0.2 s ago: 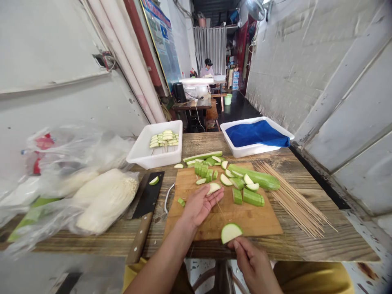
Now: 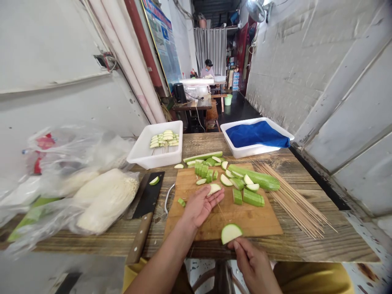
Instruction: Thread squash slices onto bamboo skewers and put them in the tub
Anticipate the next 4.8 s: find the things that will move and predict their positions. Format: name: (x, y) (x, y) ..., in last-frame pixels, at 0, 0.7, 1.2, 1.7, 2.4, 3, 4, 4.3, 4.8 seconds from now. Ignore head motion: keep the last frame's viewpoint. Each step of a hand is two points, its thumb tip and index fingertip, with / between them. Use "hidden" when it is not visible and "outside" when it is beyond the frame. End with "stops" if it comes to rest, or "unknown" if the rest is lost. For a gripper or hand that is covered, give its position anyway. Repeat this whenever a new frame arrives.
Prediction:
bamboo skewer with squash: (231, 233) (232, 232) (229, 230) (230, 230) (228, 228) (229, 220) (264, 215) (263, 217) (258, 218)
half-moon squash slice: (214, 189) (218, 192) (217, 191) (219, 192) (219, 192) (223, 194) (262, 200) (260, 202) (255, 203)
left hand: (211, 187)/(214, 185) (215, 189)/(217, 187) (213, 185)/(218, 187) (216, 186)/(220, 188) (215, 186)/(219, 189) (220, 189)/(224, 192) (241, 206)/(240, 187) (239, 204)/(239, 191) (234, 206)/(236, 197)
right hand: (236, 243)/(228, 250) (236, 241)/(229, 250) (234, 242)/(227, 247) (234, 240)/(227, 247) (232, 237)/(225, 245) (232, 228)/(226, 237) (267, 227)/(259, 227) (266, 229)/(257, 228) (261, 230)/(253, 229)

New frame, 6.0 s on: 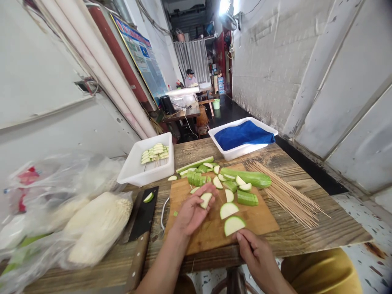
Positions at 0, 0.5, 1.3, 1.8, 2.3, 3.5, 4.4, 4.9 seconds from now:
bamboo skewer with squash: (234, 225) (230, 222) (239, 221) (229, 241) (229, 241) (230, 243) (231, 242) (226, 239)
half-moon squash slice: (228, 210) (225, 207) (234, 207) (223, 226) (223, 226) (223, 228) (225, 227) (221, 224)
half-moon squash slice: (206, 199) (207, 202) (209, 208) (204, 197) (204, 196) (204, 197) (210, 201) (208, 199)
left hand: (207, 196)/(213, 185) (221, 201)/(227, 202) (209, 204)/(210, 187) (199, 193)/(203, 191) (201, 194)/(205, 191) (202, 194)/(205, 192) (208, 198)/(210, 196) (206, 193)/(209, 193)
right hand: (239, 235)/(233, 243) (234, 231)/(229, 238) (242, 232)/(238, 240) (235, 252)/(231, 263) (236, 251)/(231, 263) (236, 255)/(232, 266) (235, 253)/(232, 265) (231, 250)/(226, 260)

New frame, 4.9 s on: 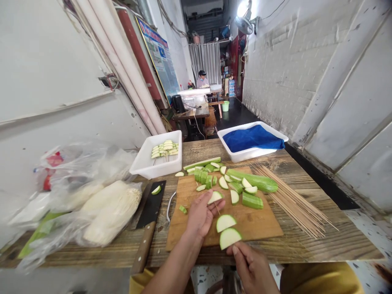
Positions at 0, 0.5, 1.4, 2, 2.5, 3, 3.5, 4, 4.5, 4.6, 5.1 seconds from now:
bamboo skewer with squash: (230, 238) (228, 234) (253, 213) (250, 211) (250, 211) (251, 211) (260, 213) (259, 215) (258, 216) (258, 216) (239, 234)
half-moon squash slice: (225, 222) (224, 220) (251, 200) (248, 199) (248, 199) (248, 200) (257, 201) (257, 203) (256, 204) (256, 204) (235, 220)
half-moon squash slice: (214, 197) (214, 198) (246, 190) (243, 190) (243, 189) (243, 190) (253, 191) (254, 193) (252, 194) (252, 194) (229, 209)
left hand: (213, 191)/(215, 192) (212, 193)/(215, 193) (152, 197)/(152, 192) (204, 192)/(206, 187) (210, 185)/(219, 171) (215, 186)/(222, 177) (215, 186)/(225, 180) (213, 190)/(222, 181) (219, 194)/(223, 187) (221, 195)/(225, 187) (213, 188)/(214, 185)
right hand: (234, 248)/(228, 257) (232, 243)/(225, 251) (255, 225)/(250, 225) (252, 221)/(248, 223) (254, 220)/(248, 224) (255, 219)/(249, 227) (263, 222)/(255, 226) (262, 223)/(256, 230) (260, 224)/(255, 230) (260, 225)/(254, 231) (244, 247)/(238, 253)

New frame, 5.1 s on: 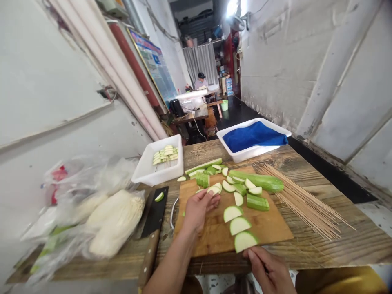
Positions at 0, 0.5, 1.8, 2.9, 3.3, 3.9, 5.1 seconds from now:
bamboo skewer with squash: (244, 241) (237, 242) (235, 239) (233, 241) (233, 241) (234, 242) (235, 238)
half-moon squash slice: (239, 225) (230, 227) (229, 224) (226, 227) (226, 226) (227, 228) (229, 224)
half-moon squash slice: (232, 214) (223, 216) (223, 214) (219, 216) (219, 216) (220, 216) (223, 213)
small squash slice: (213, 191) (212, 195) (216, 197) (209, 196) (210, 196) (212, 197) (217, 202)
left hand: (214, 193)/(215, 190) (211, 196)/(213, 195) (213, 194)/(218, 192) (207, 195)/(211, 193) (208, 196)/(211, 193) (210, 196)/(213, 194) (219, 200)/(223, 201)
right hand: (251, 256)/(245, 262) (241, 255)/(235, 260) (239, 252)/(233, 260) (236, 254)/(232, 263) (237, 254)/(232, 262) (239, 254)/(234, 264) (238, 248)/(234, 258)

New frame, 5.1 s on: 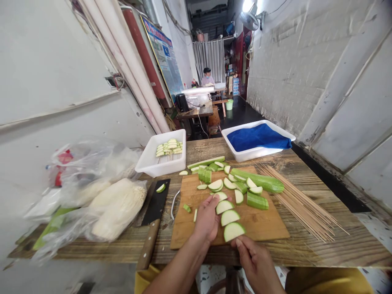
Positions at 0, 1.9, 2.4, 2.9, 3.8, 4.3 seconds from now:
bamboo skewer with squash: (233, 231) (163, 146) stops
bamboo skewer: hidden hidden hidden hidden (298, 173) (292, 196)
right hand: (237, 240)/(232, 249) (156, 153)/(160, 149) (232, 159)/(232, 160) unknown

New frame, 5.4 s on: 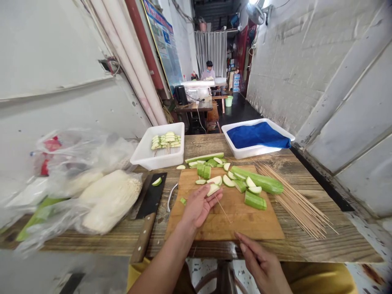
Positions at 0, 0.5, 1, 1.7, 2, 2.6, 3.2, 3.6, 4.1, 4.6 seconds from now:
half-moon squash slice: (213, 189) (215, 192) (221, 192) (212, 187) (214, 188) (217, 191) (222, 194) (221, 195) (229, 203) (228, 199)
left hand: (211, 186)/(214, 184) (214, 188)/(216, 185) (220, 188)/(222, 189) (212, 184)/(215, 183) (214, 184)/(216, 183) (217, 186)/(218, 187) (221, 190)/(222, 192) (221, 191)/(222, 192) (228, 199)/(230, 199) (225, 194)/(227, 194)
right hand: (241, 247)/(232, 234) (242, 246)/(232, 234) (233, 232)/(225, 228) (237, 229)/(232, 233) (236, 232)/(229, 229) (235, 234)/(227, 231) (236, 233)/(228, 232) (234, 230)/(227, 229) (231, 219)/(225, 223) (235, 227)/(228, 228)

